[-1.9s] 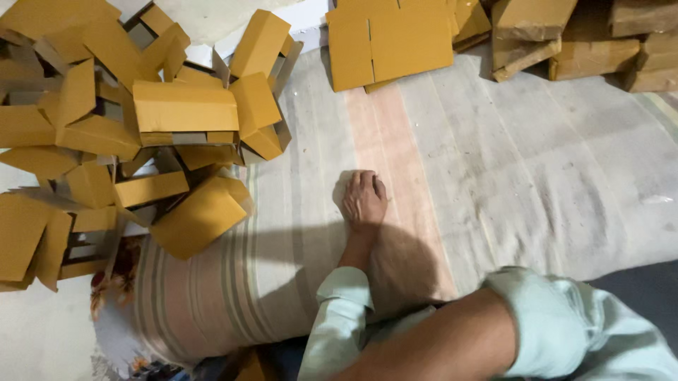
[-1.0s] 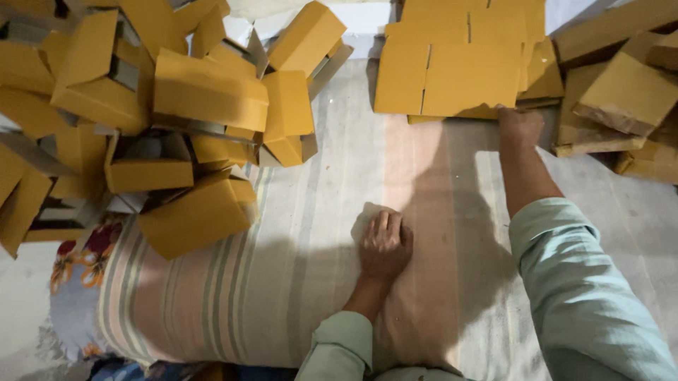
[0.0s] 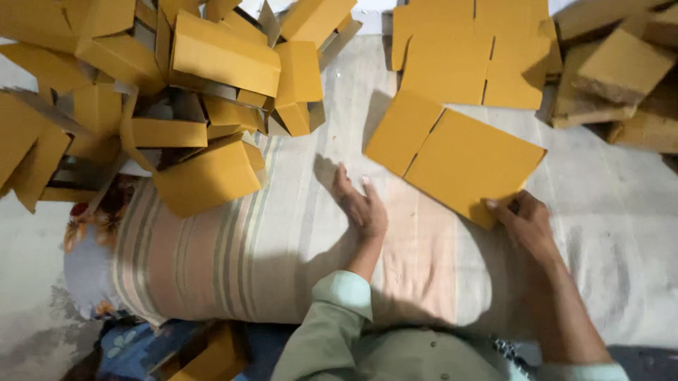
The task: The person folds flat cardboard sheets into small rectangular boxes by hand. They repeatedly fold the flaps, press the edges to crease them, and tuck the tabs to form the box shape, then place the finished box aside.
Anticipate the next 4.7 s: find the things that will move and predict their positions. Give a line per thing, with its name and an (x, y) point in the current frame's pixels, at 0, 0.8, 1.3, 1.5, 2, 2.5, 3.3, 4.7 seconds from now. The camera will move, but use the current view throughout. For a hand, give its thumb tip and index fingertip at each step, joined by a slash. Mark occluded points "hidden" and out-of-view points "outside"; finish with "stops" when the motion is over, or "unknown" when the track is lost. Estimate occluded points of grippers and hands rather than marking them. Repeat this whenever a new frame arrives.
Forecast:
yellow-brown folding cardboard box: (453, 157) (448, 226) (429, 226) (429, 225) (431, 222) (431, 205) (443, 207) (442, 206)
left hand: (365, 175)/(337, 163) (392, 230)/(400, 211) (413, 316)/(346, 234) (421, 304)/(350, 232) (417, 264)/(398, 230) (382, 197)/(368, 168) (361, 203)/(372, 168) (451, 178)/(433, 150)
right hand: (489, 202)/(497, 201) (511, 221)/(490, 191) (556, 184)/(494, 160) (544, 183)/(485, 158) (497, 224)/(466, 219) (489, 203)/(514, 177) (381, 203)/(392, 165) (457, 199)/(472, 163)

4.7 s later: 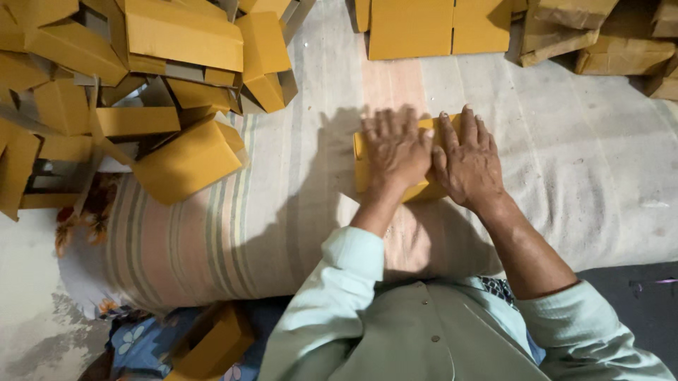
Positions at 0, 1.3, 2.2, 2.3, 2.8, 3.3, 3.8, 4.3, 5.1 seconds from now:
yellow-brown folding cardboard box: (424, 159) (423, 159) (410, 160) stops
left hand: (429, 130)/(408, 105) (416, 134)/(408, 110) (382, 136)/(375, 131) (382, 136)/(375, 129) (407, 165)/(393, 142) (391, 199)/(375, 156) (388, 183)/(393, 147) (404, 177)/(403, 144) (399, 144)/(387, 119)
right hand: (437, 149)/(447, 112) (430, 147)/(453, 110) (423, 132)/(426, 121) (437, 130)/(445, 104) (406, 175)/(402, 129) (426, 197)/(441, 119) (443, 182)/(436, 128) (427, 175)/(416, 138) (417, 160)/(417, 133)

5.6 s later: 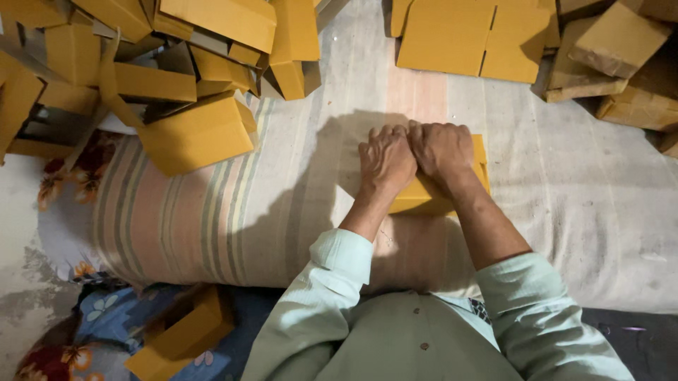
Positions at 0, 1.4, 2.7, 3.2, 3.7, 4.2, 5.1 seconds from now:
left hand: (404, 146)/(400, 135) (408, 134)/(402, 136) (413, 132)/(403, 134) (410, 128)/(401, 137) (409, 128)/(399, 136) (410, 131)/(401, 135) (406, 147)/(380, 131)
right hand: (413, 126)/(424, 147) (413, 130)/(424, 141) (423, 128)/(440, 146) (441, 121)/(451, 137) (443, 123)/(453, 135) (424, 134)/(442, 141) (434, 146)/(471, 123)

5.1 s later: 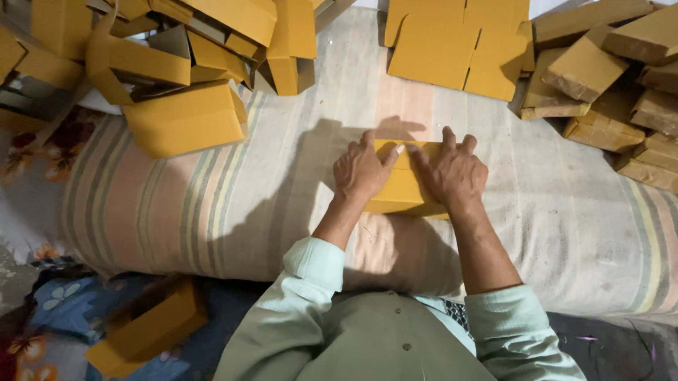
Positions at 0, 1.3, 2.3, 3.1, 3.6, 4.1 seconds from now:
left hand: (392, 152)/(368, 135) (386, 142)/(371, 137) (403, 160)/(376, 132) (398, 150)/(382, 137) (393, 156)/(384, 134) (399, 151)/(383, 140)
right hand: (419, 152)/(453, 134) (434, 138)/(447, 143) (428, 142)/(441, 139) (431, 144)/(440, 136) (429, 144)/(441, 134) (427, 148)/(443, 139)

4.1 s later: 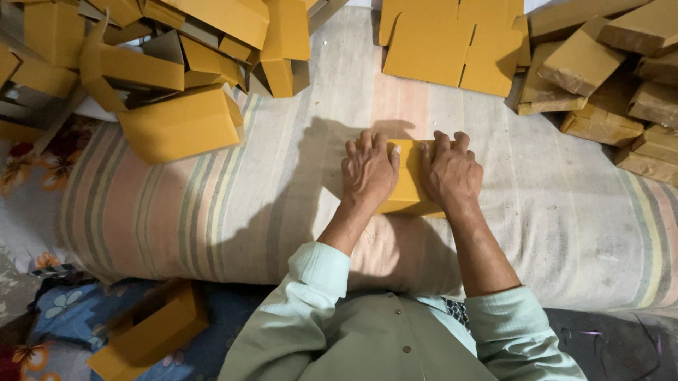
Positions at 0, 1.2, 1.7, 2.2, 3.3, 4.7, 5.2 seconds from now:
left hand: (396, 150)/(380, 139) (397, 155)/(377, 139) (398, 155)/(376, 135) (398, 156)/(377, 136) (393, 152)/(379, 140) (388, 144)/(389, 136) (392, 146)/(396, 134)
right hand: (424, 146)/(441, 136) (416, 147)/(438, 136) (417, 147)/(440, 135) (417, 148)/(438, 135) (427, 145)/(437, 136) (398, 153)/(401, 144) (398, 153)/(402, 143)

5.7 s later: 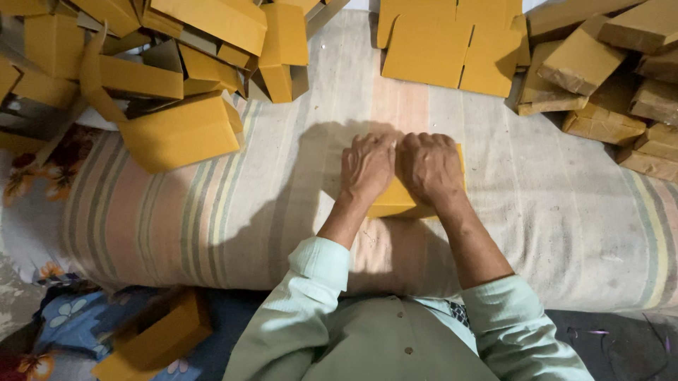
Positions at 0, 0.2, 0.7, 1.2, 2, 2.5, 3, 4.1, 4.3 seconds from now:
left hand: (391, 147)/(388, 138) (388, 140)/(379, 142) (387, 136)/(380, 142) (402, 180)/(393, 150) (393, 216)/(377, 159) (399, 210)/(385, 162) (404, 182)/(389, 152) (397, 166)/(378, 157) (402, 157)/(385, 130)
right hand: (404, 152)/(414, 158) (426, 140)/(433, 143) (417, 162)/(434, 133) (388, 202)/(405, 150) (416, 212)/(450, 153) (432, 199)/(435, 161) (425, 180)/(431, 151) (419, 165)/(438, 152) (408, 159)/(429, 134)

